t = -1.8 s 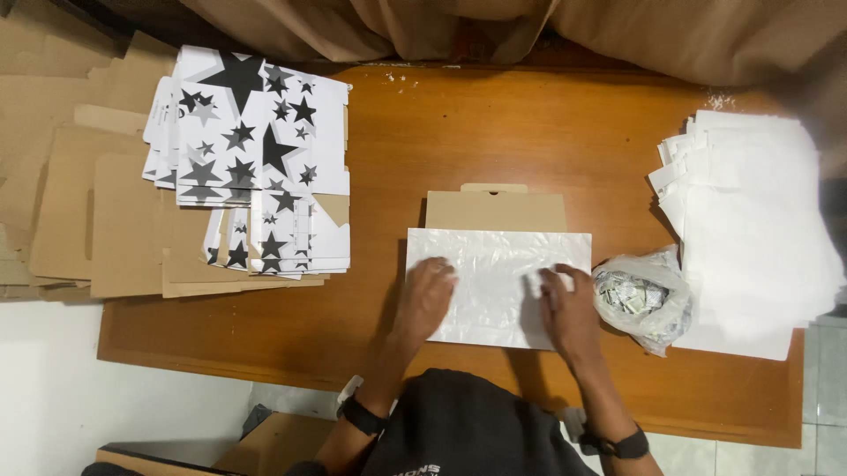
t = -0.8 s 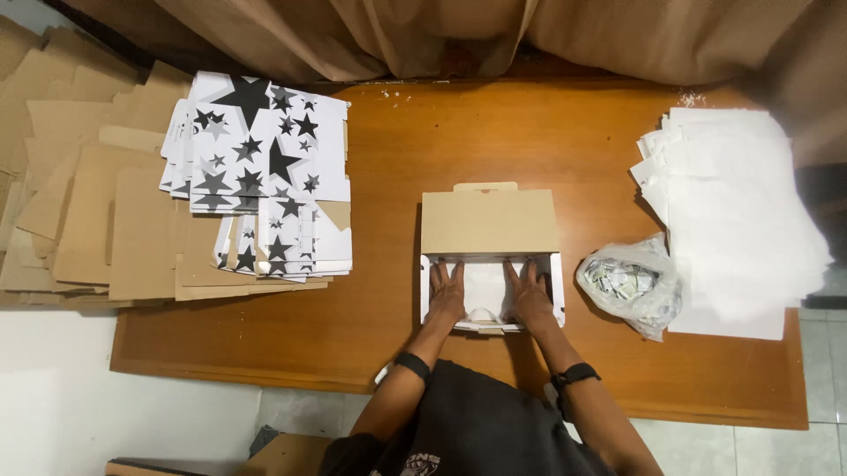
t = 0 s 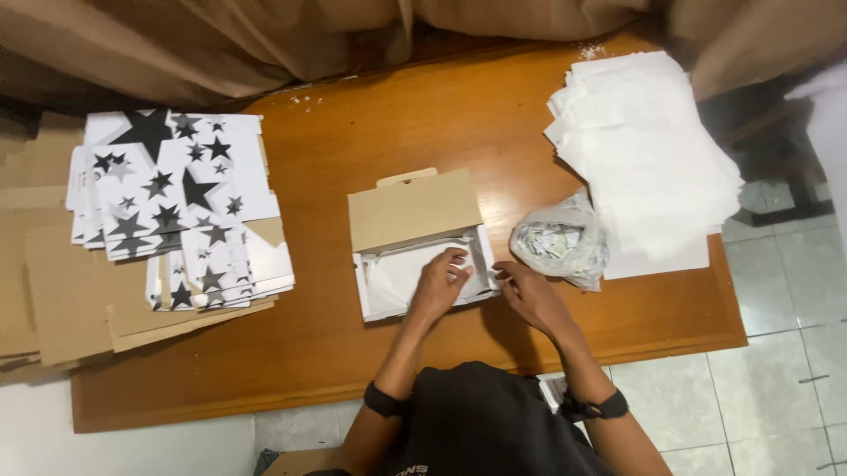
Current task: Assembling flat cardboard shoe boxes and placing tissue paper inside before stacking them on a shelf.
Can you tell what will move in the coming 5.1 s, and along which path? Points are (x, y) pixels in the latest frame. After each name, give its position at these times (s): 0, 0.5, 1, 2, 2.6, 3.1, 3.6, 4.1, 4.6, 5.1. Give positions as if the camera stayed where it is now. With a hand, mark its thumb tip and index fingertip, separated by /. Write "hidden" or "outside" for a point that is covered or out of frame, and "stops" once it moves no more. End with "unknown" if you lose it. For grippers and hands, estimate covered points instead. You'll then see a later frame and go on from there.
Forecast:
star-patterned shoe box: (420, 251) (420, 251) (420, 251) (418, 254) (425, 245) (415, 270) stops
left hand: (469, 267)/(462, 254) (561, 282)/(554, 273) (568, 274)/(561, 257) (342, 259)/(331, 250) (340, 236)/(337, 230) (332, 279)/(329, 261) (384, 328)/(368, 299) (384, 326)/(372, 307) (383, 318)/(378, 305) (381, 319)/(376, 306)
right hand: (501, 283)/(495, 267) (577, 265)/(571, 248) (577, 269)/(579, 264) (463, 237)/(465, 227) (480, 193)/(474, 207) (482, 229)/(481, 231) (429, 323)/(463, 273) (436, 320)/(464, 283) stops

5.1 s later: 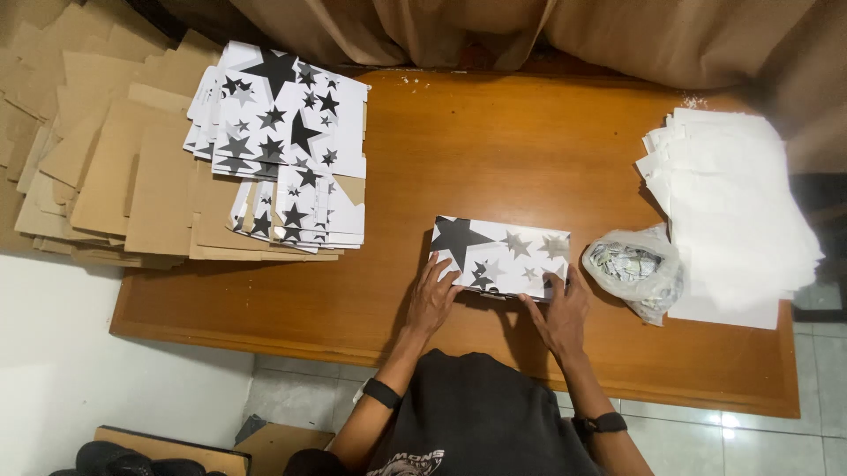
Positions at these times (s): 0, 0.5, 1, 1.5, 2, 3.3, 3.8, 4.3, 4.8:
star-patterned shoe box: (500, 258) (499, 259) (500, 259) (501, 258) (499, 257) (432, 310) outside hidden hidden
left hand: (461, 288)/(458, 275) (464, 289)/(459, 279) (483, 302)/(488, 283) (488, 300)/(488, 283) (481, 288)/(485, 284) (447, 356)/(422, 346) outside unknown
right hand: (522, 298)/(547, 276) (523, 296)/(545, 283) (507, 311)/(495, 294) (496, 308)/(493, 291) (499, 287)/(506, 280) (500, 311)/(492, 292) outside outside unknown

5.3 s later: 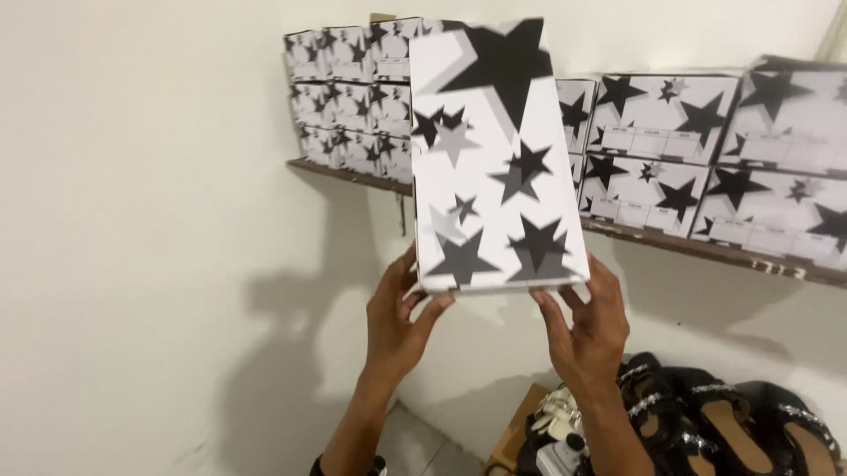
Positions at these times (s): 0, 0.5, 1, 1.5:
star-patterned shoe box: (495, 161) (485, 29) outside outside
left hand: (450, 297)/(419, 245) (437, 117)/(425, 68) (410, 37)/(409, 3) (426, 27)/(423, 3)
right hand: (540, 293)/(569, 255) (505, 121)/(531, 79) (462, 40)/outside (459, 22)/outside

